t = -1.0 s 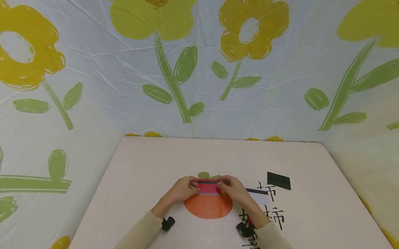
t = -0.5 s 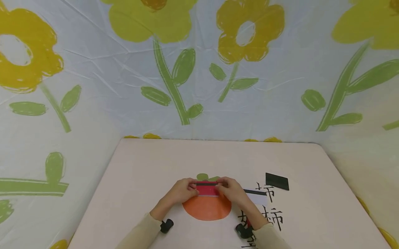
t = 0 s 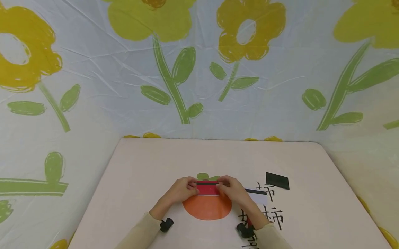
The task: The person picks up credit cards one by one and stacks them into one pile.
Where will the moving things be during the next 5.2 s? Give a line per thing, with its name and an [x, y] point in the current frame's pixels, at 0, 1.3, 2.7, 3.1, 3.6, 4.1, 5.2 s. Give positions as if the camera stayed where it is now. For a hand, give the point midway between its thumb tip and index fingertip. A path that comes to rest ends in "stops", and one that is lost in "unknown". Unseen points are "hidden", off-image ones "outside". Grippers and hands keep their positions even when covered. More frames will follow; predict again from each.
black card: [277, 181] [277, 181] [278, 180] [278, 180] [277, 180] [274, 177] [241, 169]
left hand: [205, 186] [242, 171] [275, 178] [275, 178] [274, 178] [273, 175] [240, 167]
right hand: [224, 184] [264, 172] [293, 182] [294, 182] [293, 182] [291, 178] [259, 169]

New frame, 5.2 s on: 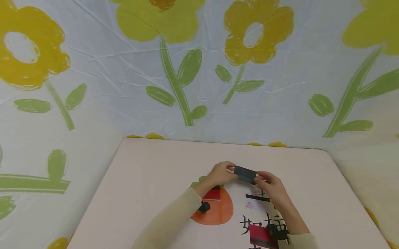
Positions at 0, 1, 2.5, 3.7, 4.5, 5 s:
black card: [245, 174] [211, 182] [208, 191] [211, 193] [207, 193] [207, 193]
left hand: [244, 172] [210, 180] [207, 189] [220, 187] [254, 197] [256, 198]
right hand: [262, 175] [229, 180] [225, 189] [239, 188] [266, 195] [273, 201]

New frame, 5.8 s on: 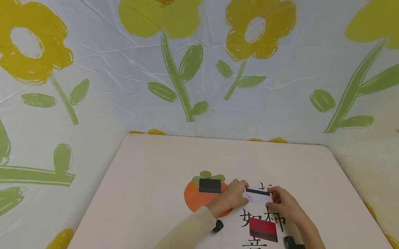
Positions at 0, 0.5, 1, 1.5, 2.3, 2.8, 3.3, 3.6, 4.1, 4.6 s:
white card with black stripe: [258, 196] [257, 196] [257, 195] [256, 193] [234, 186] [212, 182] [209, 183] stops
left hand: [254, 193] [254, 193] [255, 193] [256, 192] [233, 184] [213, 181] [208, 180] stops
right hand: [273, 197] [273, 196] [273, 195] [273, 192] [253, 183] [232, 180] [227, 180] [226, 181] stops

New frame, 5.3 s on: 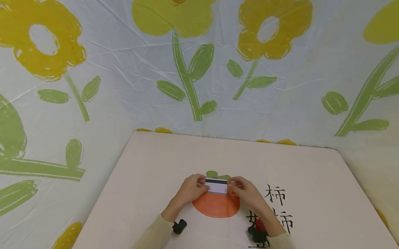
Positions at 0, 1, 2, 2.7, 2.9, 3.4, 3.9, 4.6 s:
red card with dark edge band: [260, 225] [260, 225] [281, 234] [282, 234] [282, 234] [280, 226] [263, 208] [224, 188]
left hand: [214, 183] [257, 206] [268, 229] [268, 228] [268, 225] [266, 217] [249, 201] [217, 185]
right hand: [236, 183] [280, 205] [287, 232] [288, 233] [288, 229] [286, 219] [271, 203] [238, 186]

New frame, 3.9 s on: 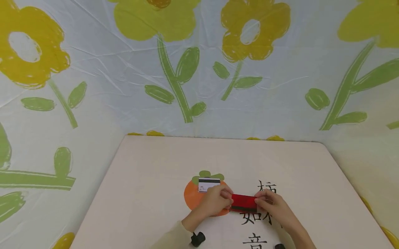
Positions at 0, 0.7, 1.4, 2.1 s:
red card with dark edge band: [244, 203] [212, 188] [209, 183] [208, 183]
left hand: [240, 198] [209, 185] [206, 179] [205, 179]
right hand: [261, 198] [229, 184] [225, 178] [225, 179]

